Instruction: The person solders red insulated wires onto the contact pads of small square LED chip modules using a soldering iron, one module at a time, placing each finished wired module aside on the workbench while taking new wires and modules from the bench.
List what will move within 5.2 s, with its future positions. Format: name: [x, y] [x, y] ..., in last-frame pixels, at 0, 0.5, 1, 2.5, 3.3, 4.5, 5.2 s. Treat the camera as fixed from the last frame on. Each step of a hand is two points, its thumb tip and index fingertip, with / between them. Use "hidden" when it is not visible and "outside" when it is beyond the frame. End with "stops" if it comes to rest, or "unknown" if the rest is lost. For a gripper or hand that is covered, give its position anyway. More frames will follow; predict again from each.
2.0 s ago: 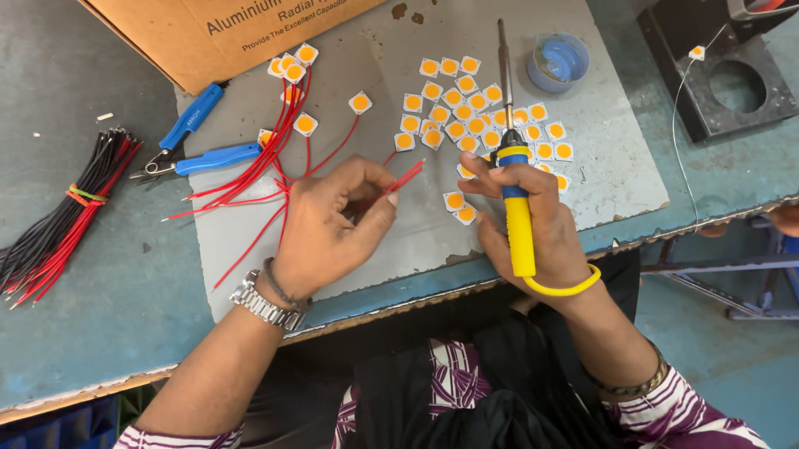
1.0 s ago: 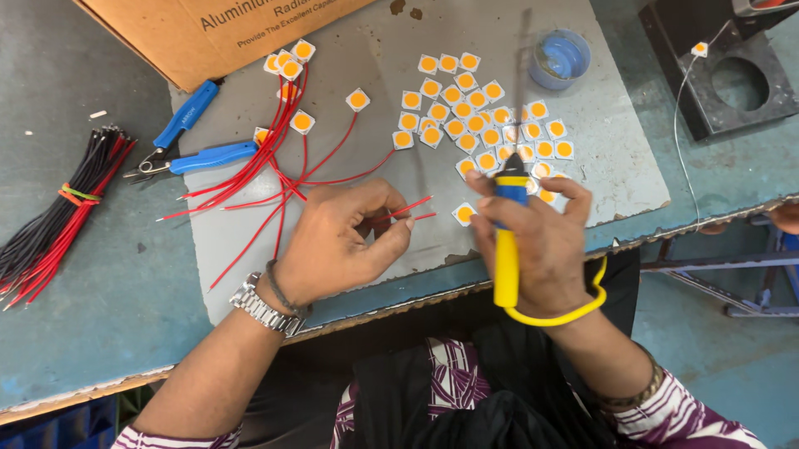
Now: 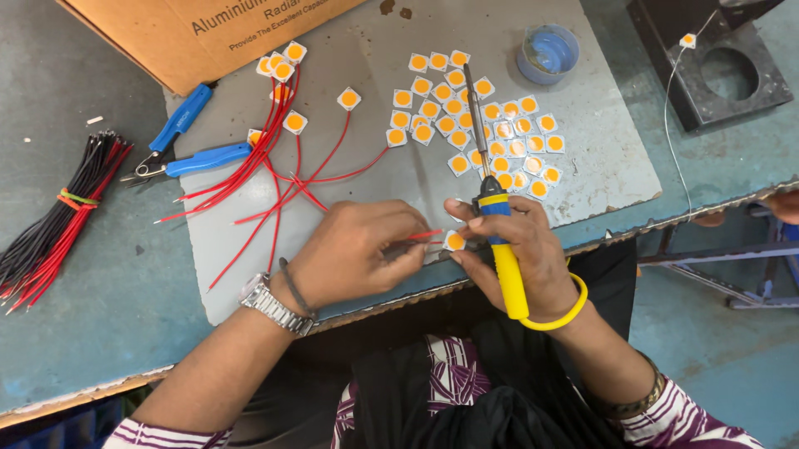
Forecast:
yellow and blue soldering iron: [493, 206] [488, 206] [508, 213] [603, 238] [600, 242] [656, 233] [510, 158]
pair of red insulated wires: [397, 241] [410, 255] [428, 260] [347, 207] [347, 207] [329, 198] [371, 134]
square yellow LED chip module: [454, 239] [447, 242] [450, 243] [450, 243] [450, 243] [441, 220] [396, 136]
left hand: [420, 250]/[419, 237] [419, 260]/[426, 247] [423, 262]/[426, 247] [430, 254]/[430, 243] [432, 253]/[428, 246] [425, 232]/[417, 221] [364, 144]/[361, 141]
right hand: [459, 252]/[476, 229] [453, 256]/[471, 229] [473, 255]/[490, 232] [601, 235]/[598, 223] [593, 238]/[595, 222] [669, 241]/[661, 219] [490, 211]/[498, 179]

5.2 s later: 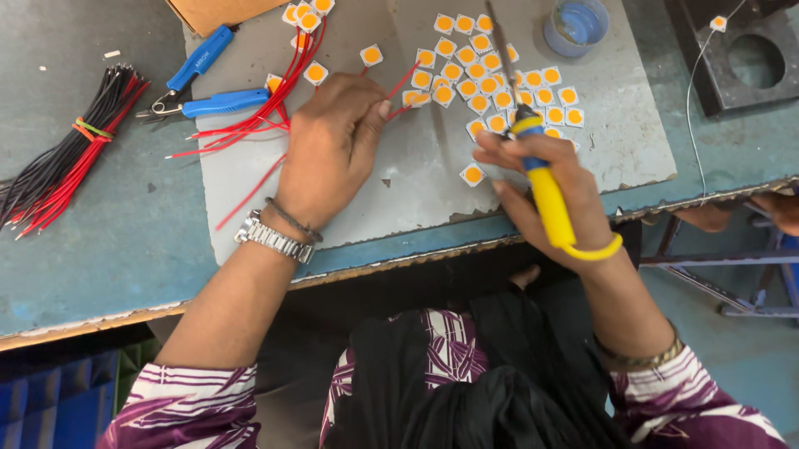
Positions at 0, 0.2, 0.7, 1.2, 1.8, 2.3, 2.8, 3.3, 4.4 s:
yellow and blue soldering iron: [528, 131] [509, 120] [516, 125] [516, 134] [510, 139] [606, 176] [629, 216] [621, 215] [615, 281]
pair of red insulated wires: [391, 96] [383, 97] [419, 152] [353, 151] [353, 161] stops
left hand: [383, 106]/[380, 103] [377, 104]/[373, 102] [417, 159]/[419, 149] [448, 197]/[444, 188] [448, 206]/[446, 197] [445, 203]/[452, 190] [445, 205]/[459, 185] [446, 206]/[459, 185] [444, 210]/[444, 204]
right hand: [503, 185]/[515, 151] [481, 182]/[491, 138] [487, 185]/[499, 140] [483, 196]/[499, 151] [479, 201]/[494, 157] [604, 202]/[614, 164] [628, 204]/[633, 196] [608, 214]/[609, 202] [595, 294]/[611, 281]

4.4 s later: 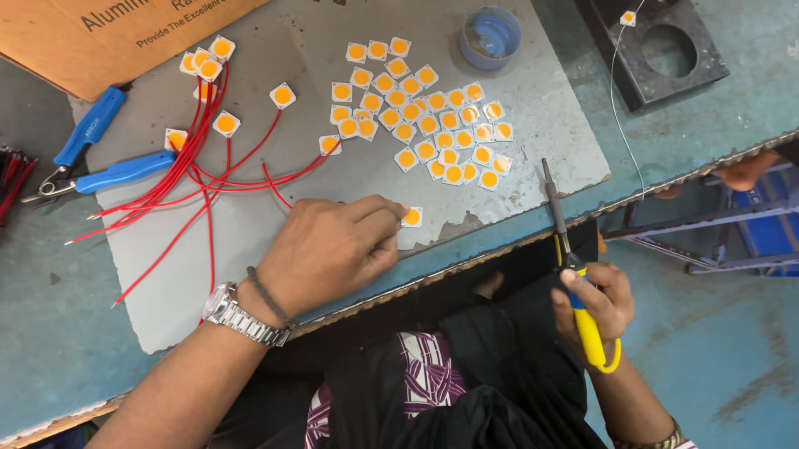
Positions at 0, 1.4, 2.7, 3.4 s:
yellow and blue soldering iron: [574, 274] [540, 248] [539, 233] [532, 223]
pair of red insulated wires: [287, 205] [302, 203] stops
right hand: [558, 290]/[571, 275] [523, 246]/[523, 223] [519, 229]/[519, 209] [512, 225]/[504, 200]

